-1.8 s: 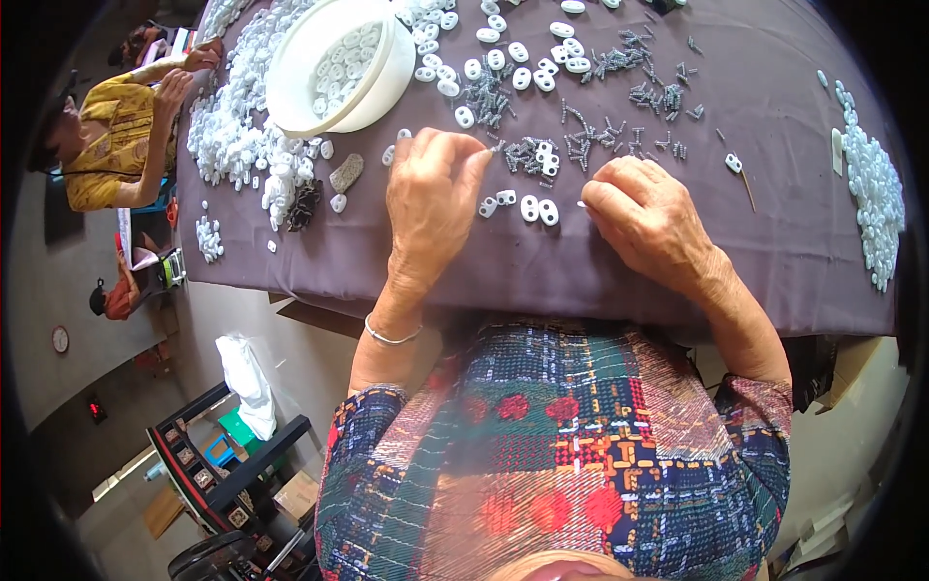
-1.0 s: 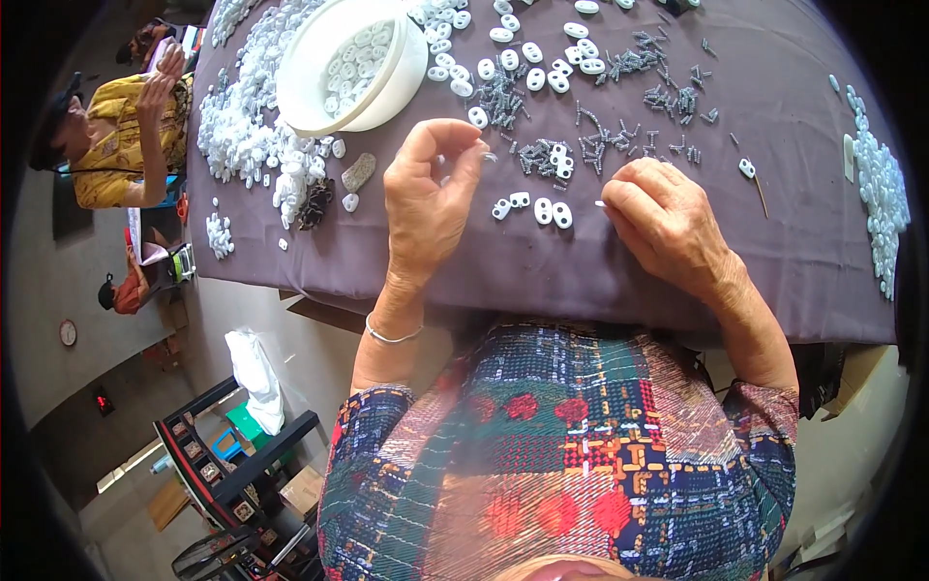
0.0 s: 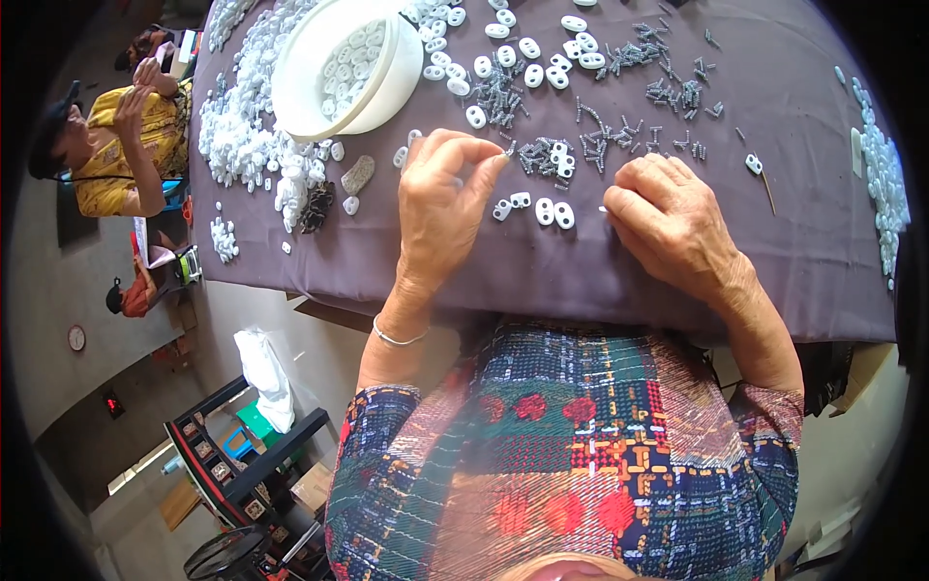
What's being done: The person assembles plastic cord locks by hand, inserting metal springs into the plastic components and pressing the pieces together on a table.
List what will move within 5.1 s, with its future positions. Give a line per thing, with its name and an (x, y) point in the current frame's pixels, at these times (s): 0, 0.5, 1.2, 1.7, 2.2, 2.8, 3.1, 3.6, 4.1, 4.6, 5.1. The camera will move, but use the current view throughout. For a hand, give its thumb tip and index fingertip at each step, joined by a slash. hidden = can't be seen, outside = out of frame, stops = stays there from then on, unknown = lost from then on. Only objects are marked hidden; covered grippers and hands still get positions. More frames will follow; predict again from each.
left hand: (498, 162)/(489, 158) (520, 175)/(508, 166) (493, 149)/(506, 153) (500, 164)/(497, 158) (479, 152)/(505, 172) (495, 152)/(500, 149) (491, 148)/(503, 164) (504, 159)/(501, 159) (498, 152)/(489, 145) (521, 169)/(512, 156) (511, 201)/(504, 194)
right hand: (622, 212)/(622, 202) (532, 162)/(547, 162) (523, 159)/(526, 155) (518, 156)/(522, 171) (519, 158)/(517, 152) (518, 148)/(520, 156) (521, 156)/(523, 148) (522, 157)/(527, 159) (546, 145)/(547, 137) (534, 161)/(529, 158) (625, 212)/(623, 203)

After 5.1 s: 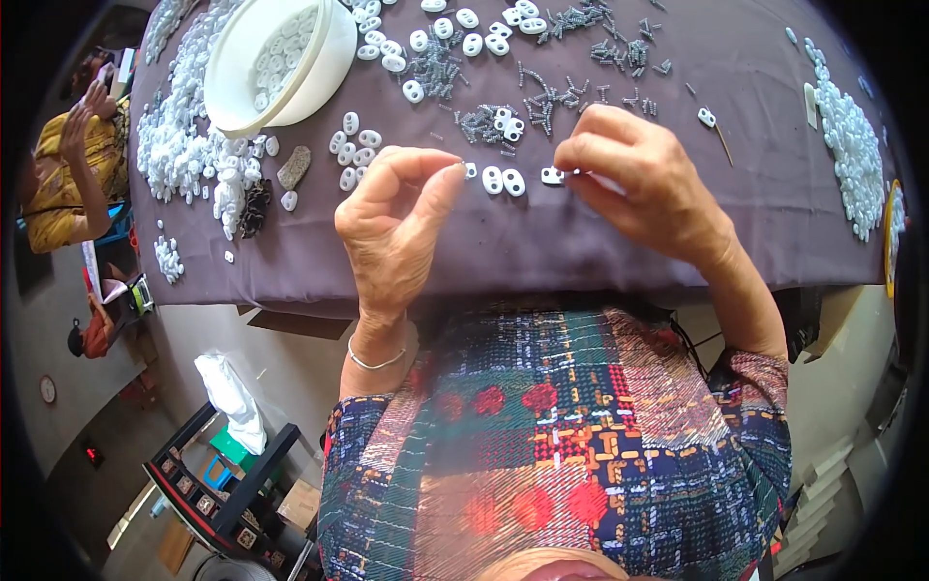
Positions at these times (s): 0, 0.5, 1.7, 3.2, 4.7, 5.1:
white two-hole cord lock plunger: (553, 176) (542, 163) (540, 149) (522, 149) (533, 132) (535, 134)
left hand: (455, 173)/(448, 167) (479, 188)/(473, 178) (524, 172)/(524, 168) (510, 166)/(505, 159) (511, 162)/(487, 128) (521, 154)/(515, 142)
right hand: (577, 173)/(574, 163) (563, 170)/(564, 159) (544, 153)/(545, 159) (533, 150)/(532, 152) (540, 133)/(539, 141) (544, 138)/(543, 148)

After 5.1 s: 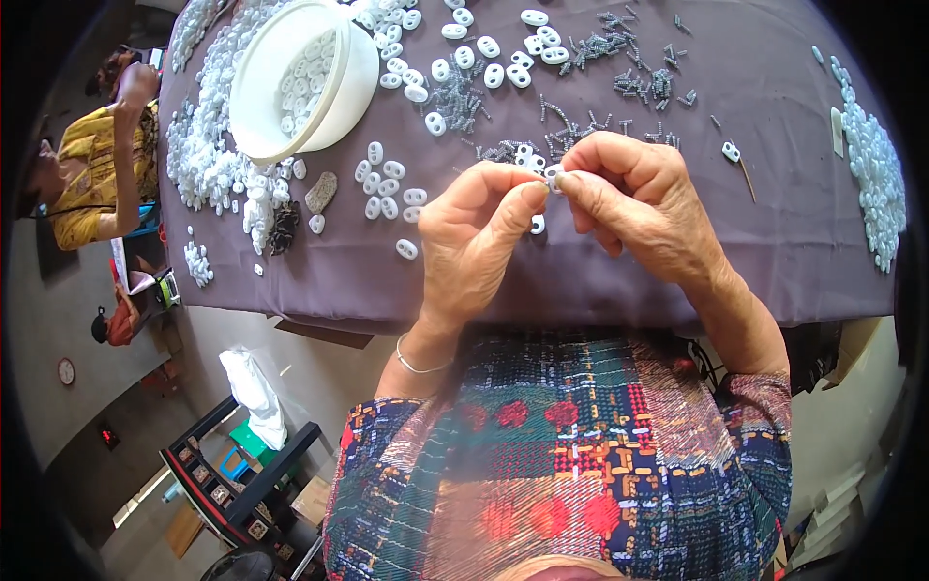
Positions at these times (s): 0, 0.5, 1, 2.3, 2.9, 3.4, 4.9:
small metal coil spring: (547, 182) (550, 175) hidden hidden (556, 206) (554, 213) hidden
white two-hole cord lock plunger: (555, 174) (554, 169) (587, 150) (590, 160) (572, 195) (564, 204) (559, 214)
white oval cord lock housing: (536, 222) (536, 222) (536, 222) (564, 243) (530, 219) (542, 219) (552, 221)
left hand: (540, 193)/(536, 179) (541, 181)/(539, 177) (527, 229)/(514, 203) (549, 250)/(551, 238) (508, 215)/(515, 203) (516, 220)/(522, 208) (532, 225)/(536, 210)
right hand: (564, 178)/(563, 186) (564, 173)/(563, 177) (595, 153)/(589, 157) (600, 165)/(593, 166) (582, 200)/(588, 205) (577, 211)/(582, 213) (575, 220)/(581, 221)

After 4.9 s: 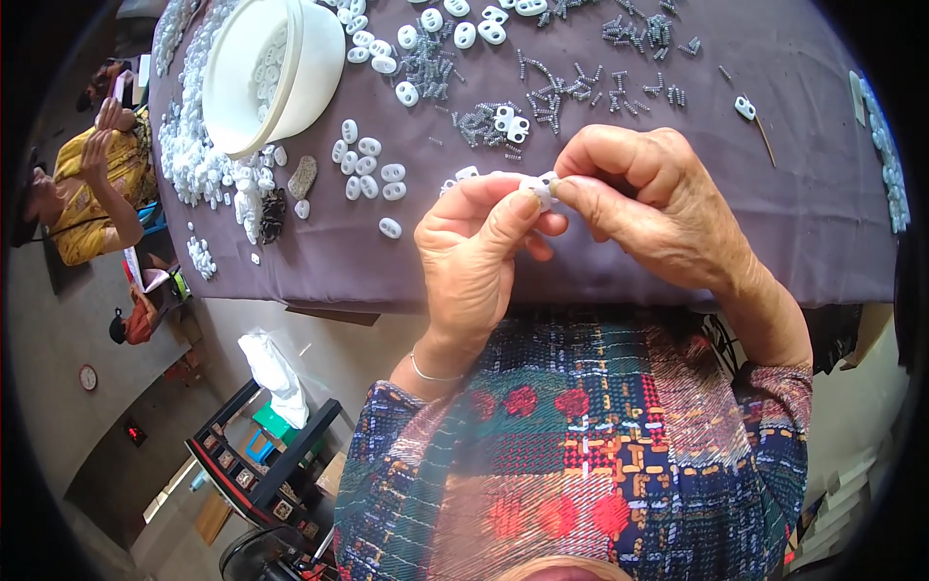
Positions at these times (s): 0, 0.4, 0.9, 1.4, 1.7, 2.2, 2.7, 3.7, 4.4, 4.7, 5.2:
white two-hole cord lock plunger: (549, 183) (548, 182) (552, 173) (540, 164) (557, 168) (557, 183) (553, 190) (556, 183) (561, 194) (556, 195) (553, 176)
white oval cord lock housing: (534, 193) (534, 192) (539, 182) (529, 178) (553, 184) (557, 198) (553, 203) (552, 200) (553, 209) (550, 208) (547, 190)
left hand: (519, 198)/(523, 180) (519, 197)/(521, 181) (526, 188)/(527, 175) (505, 177)/(512, 167) (525, 181)/(534, 169) (534, 197)/(546, 191) (536, 200)/(547, 194) (539, 201)/(548, 195) (548, 209)/(552, 203) (547, 208)/(549, 199) (528, 185)/(535, 179)
right hand: (567, 189)/(576, 190) (563, 182)/(567, 190) (567, 179)/(577, 187) (565, 206)/(561, 164) (573, 201)/(567, 163) (572, 213)/(574, 184) (566, 217)/(572, 195) (570, 186)/(581, 192) (577, 195)/(589, 200) (563, 191)/(576, 196) (568, 210)/(562, 168)

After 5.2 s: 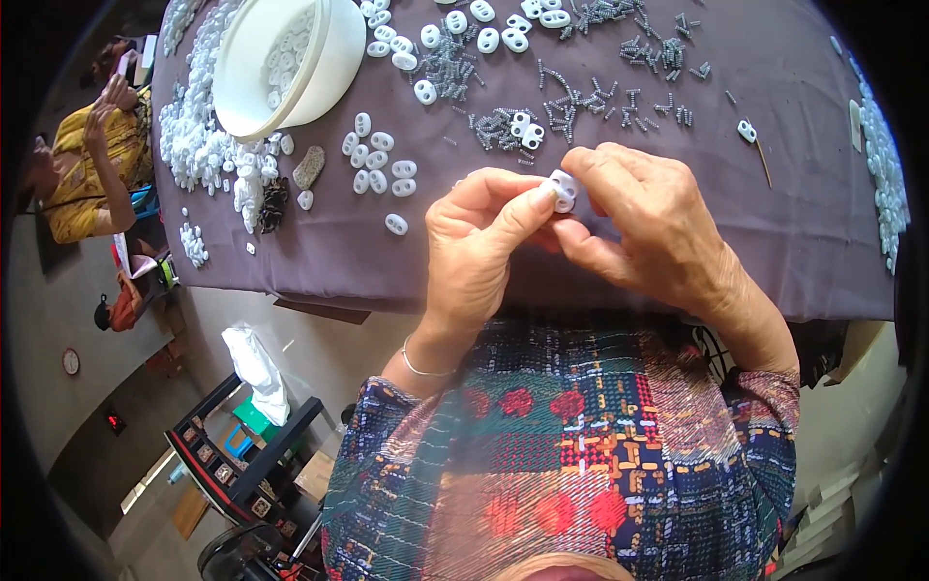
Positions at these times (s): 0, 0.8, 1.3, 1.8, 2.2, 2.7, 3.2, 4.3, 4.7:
left hand: (539, 189)/(546, 184) (553, 203)/(557, 194) (554, 204)/(558, 196) (553, 210)/(559, 205) (553, 208)/(558, 202) (554, 211)/(558, 202) (551, 212)/(555, 204) (545, 204)/(550, 201) (536, 206)/(547, 194)
right hand: (575, 216)/(572, 175) (581, 219)/(581, 192) (579, 221)/(579, 193) (574, 225)/(593, 216) (584, 225)/(577, 193) (584, 225)/(575, 190) (577, 226)/(583, 213) (574, 191)/(578, 196) (569, 193)/(573, 198)

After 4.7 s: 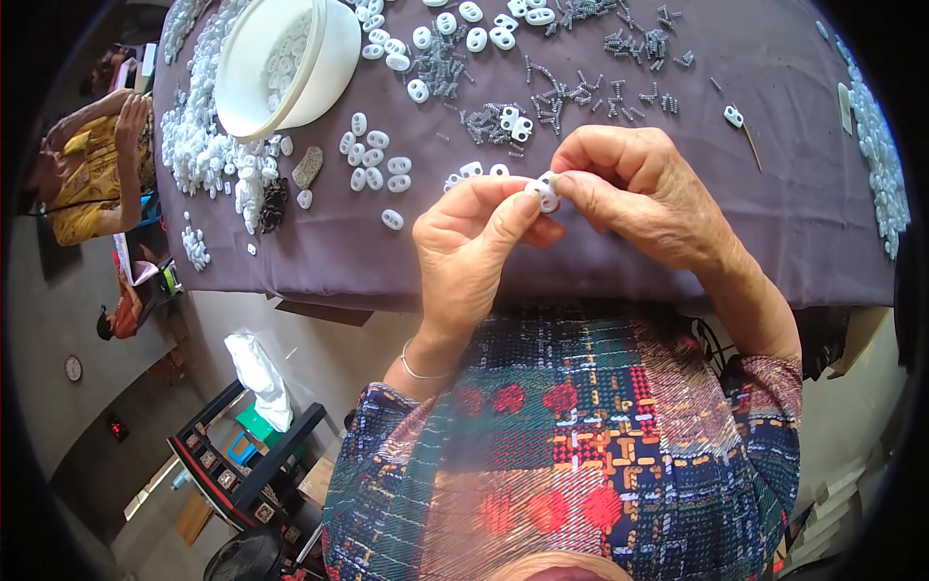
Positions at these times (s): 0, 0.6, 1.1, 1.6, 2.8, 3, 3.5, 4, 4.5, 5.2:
white two-hole cord lock plunger: (549, 182) (551, 184) (546, 186) (545, 186) (548, 176) (549, 180) (551, 190) (550, 200) hidden hidden
white oval cord lock housing: (543, 196) (538, 201) (539, 200) (538, 199) (543, 188) (547, 191) (551, 202) (550, 211) stops
left hand: (526, 196)/(537, 185) (521, 196)/(530, 192) (521, 194)/(532, 191) (522, 194)/(532, 190) (515, 183)/(528, 175) (520, 189)/(532, 181) (532, 201)/(543, 196) (536, 210)/(542, 204) stops
right hand: (558, 182)/(563, 187) (562, 181)/(565, 191) (562, 185)/(566, 194) (556, 183)/(559, 191) (559, 206)/(557, 164) (560, 207)/(556, 176) (563, 217)/(566, 186) (561, 223)/(568, 202) (561, 227)/(563, 207) (559, 226)/(562, 207)

